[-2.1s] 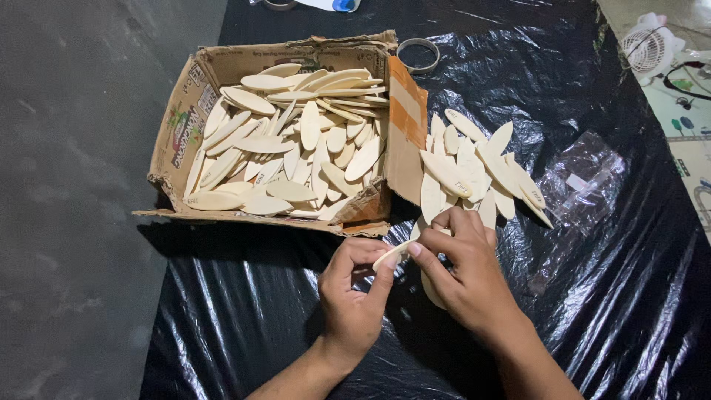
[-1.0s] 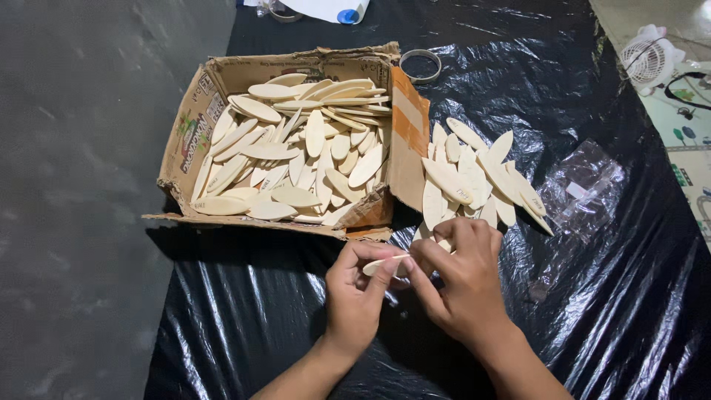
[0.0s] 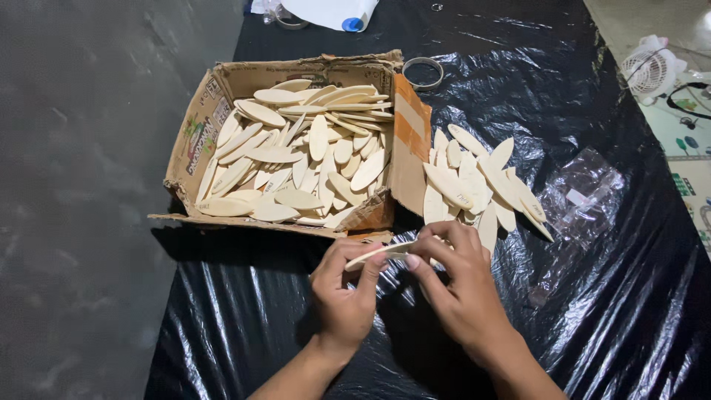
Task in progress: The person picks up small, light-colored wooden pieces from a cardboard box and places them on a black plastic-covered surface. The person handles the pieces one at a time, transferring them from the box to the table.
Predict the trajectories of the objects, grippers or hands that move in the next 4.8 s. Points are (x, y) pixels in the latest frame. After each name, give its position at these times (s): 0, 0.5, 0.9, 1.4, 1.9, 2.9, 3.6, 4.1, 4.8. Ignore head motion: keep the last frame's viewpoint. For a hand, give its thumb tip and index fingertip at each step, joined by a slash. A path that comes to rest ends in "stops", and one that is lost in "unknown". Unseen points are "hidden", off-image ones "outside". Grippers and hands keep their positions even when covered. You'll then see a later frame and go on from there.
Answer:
oval wooden piece: (381, 253) (388, 262) (387, 264) (388, 263) (372, 263) (382, 258) (383, 266) (384, 267) (390, 267)
roll of tape: (433, 267) (439, 264) (438, 263) (435, 259) (436, 261) (420, 261) (434, 282) (435, 281) (430, 271)
left hand: (380, 252)/(379, 250) (392, 259)/(389, 255) (394, 260)/(391, 256) (393, 260)/(389, 254) (393, 259)/(390, 257) (383, 254)/(379, 258) (382, 260)/(380, 267) (382, 260)/(380, 269) (398, 267)/(391, 276)
right hand: (409, 258)/(408, 263) (412, 249)/(414, 248) (412, 246)/(412, 249) (411, 250)/(408, 239) (403, 258)/(412, 256) (401, 275)/(409, 245) (410, 259)/(400, 260) (409, 260)/(405, 263) (403, 268)/(406, 267)

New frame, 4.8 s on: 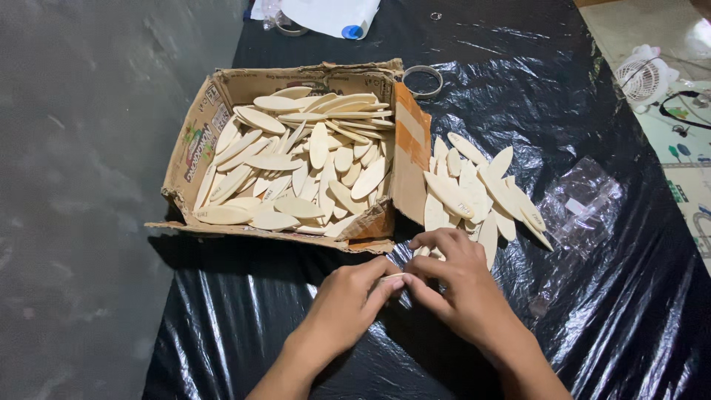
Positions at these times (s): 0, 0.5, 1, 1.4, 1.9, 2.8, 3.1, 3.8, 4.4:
oval wooden piece: (393, 279) (391, 281) (390, 277) (397, 274) (392, 278) (396, 276) (394, 277) (377, 285) (371, 286)
roll of tape: (433, 283) (429, 288) (431, 282) (436, 285) (435, 287) (438, 287) (435, 287) (426, 283) (418, 284)

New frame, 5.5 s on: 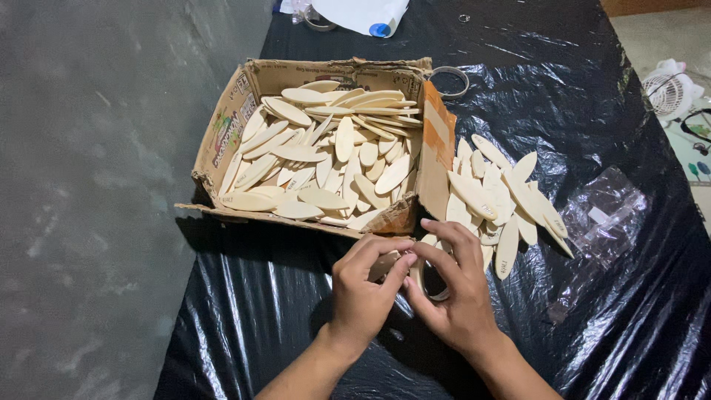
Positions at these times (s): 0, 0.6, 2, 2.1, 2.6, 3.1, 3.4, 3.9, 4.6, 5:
oval wooden piece: (387, 267) (382, 266) (417, 274) (419, 276) (424, 285) (422, 282) (427, 285) (429, 284) (423, 264) (419, 254)
roll of tape: (431, 279) (427, 276) (452, 302) (453, 303) (456, 299) (444, 307) (441, 299) (451, 297) (440, 291) (453, 299)
left hand: (411, 254)/(409, 245) (412, 259)/(398, 254) (419, 261)/(423, 260) (420, 262)/(424, 261) (429, 267)/(430, 270) (417, 259)/(418, 255) (424, 264)/(422, 256) (429, 268)/(426, 260) (416, 267)/(410, 266) (409, 264)/(404, 262)
right hand: (407, 276)/(411, 246) (404, 281)/(412, 231) (446, 269)/(438, 268) (445, 268)/(437, 269) (451, 264)/(443, 266) (442, 267)/(436, 279) (436, 264)/(433, 270) (433, 266)/(434, 270) (417, 286)/(430, 270) (433, 278)/(430, 281)

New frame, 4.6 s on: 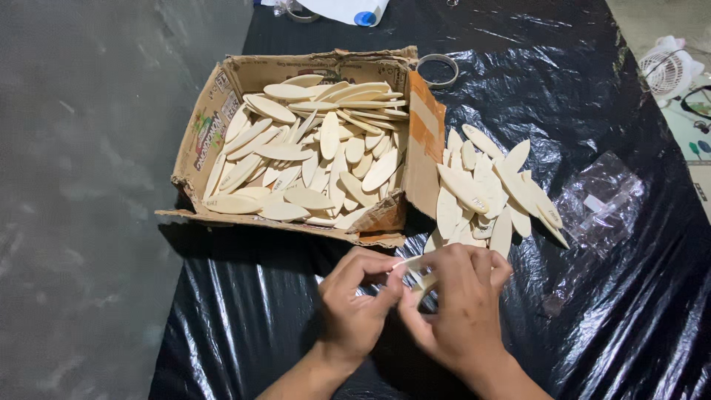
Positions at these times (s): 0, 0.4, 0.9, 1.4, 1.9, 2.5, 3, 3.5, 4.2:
oval wooden piece: (410, 264) (405, 254) (413, 264) (414, 263) (404, 270) (400, 268) (390, 248) (404, 261) (408, 262)
roll of tape: (429, 291) (442, 299) (441, 303) (436, 285) (437, 283) (428, 285) (439, 293) (439, 290) (441, 283)
left hand: (402, 268)/(396, 267) (394, 266)/(389, 263) (403, 271)/(399, 270) (404, 275)/(401, 274) (399, 261)/(392, 265) (403, 260)/(399, 266) (383, 253)/(378, 254) (402, 268)/(396, 268) (406, 268)/(401, 272)
right hand: (406, 286)/(419, 270) (421, 278)/(419, 281) (420, 265)/(421, 272) (419, 265)/(421, 235) (414, 270)/(420, 264) (405, 283)/(416, 260) (418, 274)/(416, 273) (425, 256)/(424, 260) (422, 256)/(422, 257)

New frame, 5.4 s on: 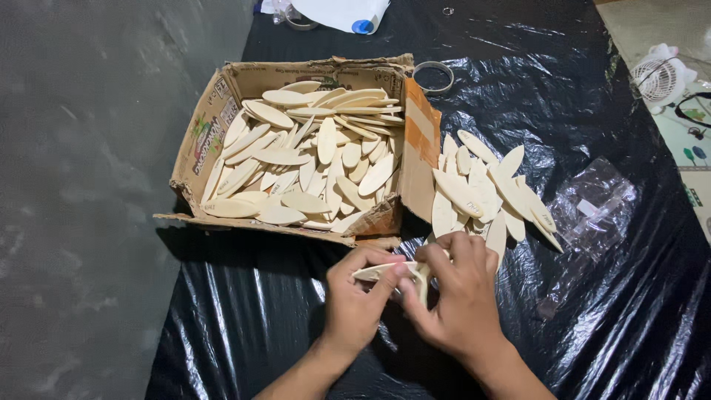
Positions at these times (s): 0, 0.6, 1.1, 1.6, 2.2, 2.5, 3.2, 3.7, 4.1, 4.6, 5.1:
oval wooden piece: (384, 271) (381, 267) (384, 269) (383, 270) (376, 272) (366, 266) (365, 260) (365, 262) (367, 260) (367, 261) (372, 269)
roll of tape: (428, 284) (440, 294) (438, 291) (433, 290) (432, 286) (430, 307) (442, 314) (431, 310) (437, 293) (439, 296) (437, 315)
left hand: (401, 264)/(401, 265) (396, 264)/(391, 263) (399, 262)/(395, 263) (402, 262)/(395, 257) (411, 269)/(405, 265) (395, 259)/(395, 261) (397, 264)/(398, 261) (403, 270)/(389, 262) (406, 269)/(402, 280) (406, 273)/(401, 276) (410, 290)/(401, 296)
right hand: (404, 279)/(420, 261) (419, 262)/(404, 257) (417, 260)/(410, 262) (413, 261)/(405, 257) (410, 269)/(405, 268) (411, 278)/(408, 261) (412, 276)/(398, 296) (404, 271)/(400, 289) (409, 280)/(409, 285) (409, 289)/(416, 291) (408, 302)/(420, 306)

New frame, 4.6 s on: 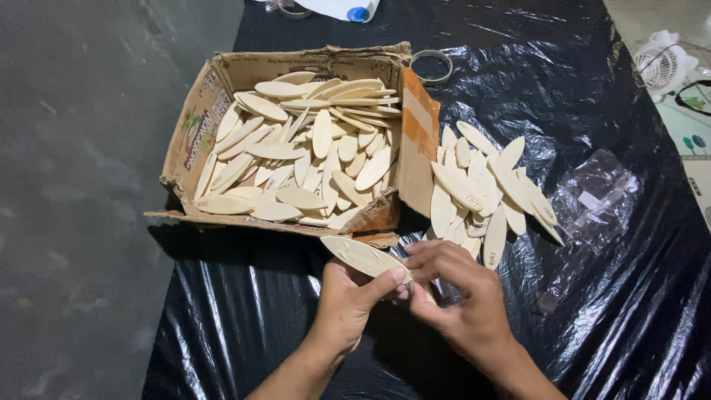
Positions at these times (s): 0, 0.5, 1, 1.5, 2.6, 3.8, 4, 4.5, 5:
oval wooden piece: (364, 258) (370, 266) (370, 274) (367, 255) (460, 209) hidden hidden hidden (478, 211)
roll of tape: (438, 293) (437, 312) (438, 324) (427, 323) (501, 269) (473, 246) (470, 248) (469, 258) (437, 278)
oval wooden piece: (276, 150) (276, 150) (276, 150) (276, 150) (276, 150) (275, 151) (272, 147) (318, 164) (404, 249)
left hand: (404, 269)/(399, 272) (408, 287)/(399, 293) (402, 305)/(388, 289) (398, 282)/(399, 278) (417, 286)/(411, 282) (280, 181)/(267, 178) (260, 174)/(266, 177) (304, 181)/(304, 187) (427, 270)/(412, 234)
right hand: (407, 286)/(415, 288) (407, 300)/(419, 304) (400, 311)/(417, 319) (416, 292)/(420, 299) (504, 218)/(501, 222) (470, 225)/(480, 200) (466, 227)/(474, 201) (465, 245)/(477, 211) (417, 272)/(416, 231)

